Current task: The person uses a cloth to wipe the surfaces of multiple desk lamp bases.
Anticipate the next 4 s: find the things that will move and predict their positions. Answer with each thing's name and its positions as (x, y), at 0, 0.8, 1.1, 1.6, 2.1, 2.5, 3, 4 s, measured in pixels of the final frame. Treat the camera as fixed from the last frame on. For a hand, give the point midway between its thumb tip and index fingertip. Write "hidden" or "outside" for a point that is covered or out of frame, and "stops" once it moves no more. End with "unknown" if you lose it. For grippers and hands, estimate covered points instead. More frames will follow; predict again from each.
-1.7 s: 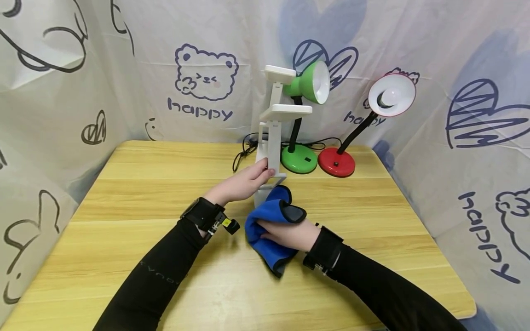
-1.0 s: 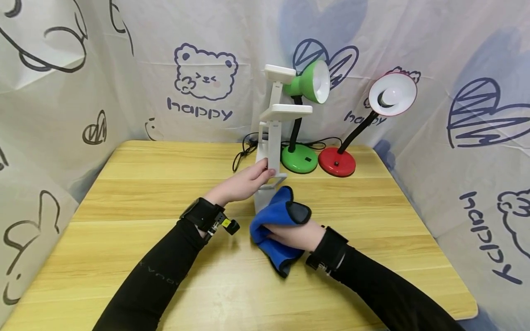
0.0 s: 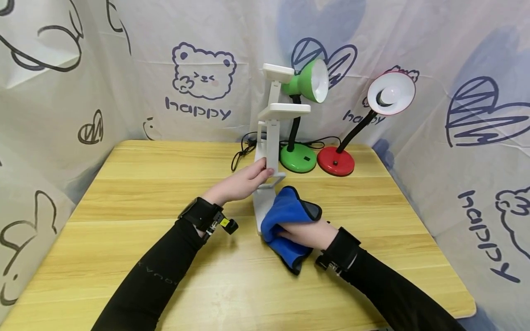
blue cloth with black trim: (286, 221) (255, 237) (249, 230) (249, 236) (252, 243) (249, 231) (250, 242) (247, 230)
right hand: (270, 231) (249, 223) (247, 210) (248, 216) (250, 229) (248, 212) (252, 225) (247, 211)

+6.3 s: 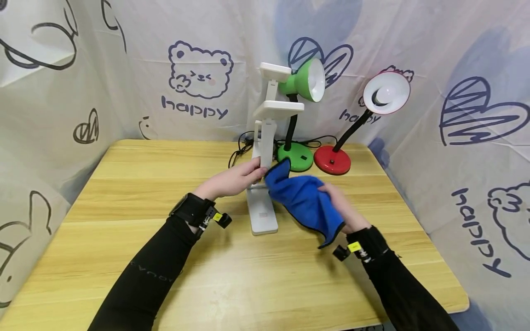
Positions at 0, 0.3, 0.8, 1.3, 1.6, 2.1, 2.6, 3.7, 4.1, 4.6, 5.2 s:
blue cloth with black trim: (305, 198) (320, 188) (288, 200) (285, 197) (277, 191) (283, 188) (278, 189) (278, 191) (282, 188) (295, 182) (305, 193)

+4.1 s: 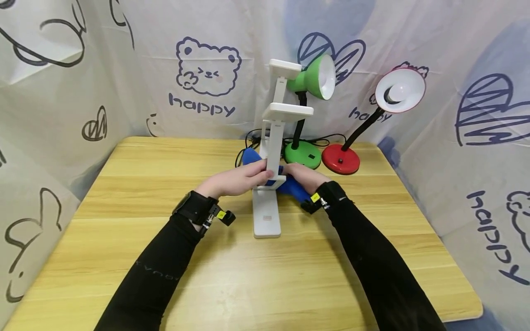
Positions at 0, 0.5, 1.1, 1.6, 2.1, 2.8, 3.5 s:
white folding desk lamp: (273, 165) (273, 164) (273, 164) (253, 155) (215, 138) (227, 116) (236, 110)
blue cloth with black trim: (290, 188) (304, 183) (314, 194) (323, 194) (324, 194) (340, 191) (341, 191)
left hand: (271, 173) (271, 173) (270, 174) (249, 168) (216, 150) (225, 121) (232, 112)
right hand: (275, 171) (315, 165) (329, 175) (339, 175) (339, 173) (359, 172) (359, 171)

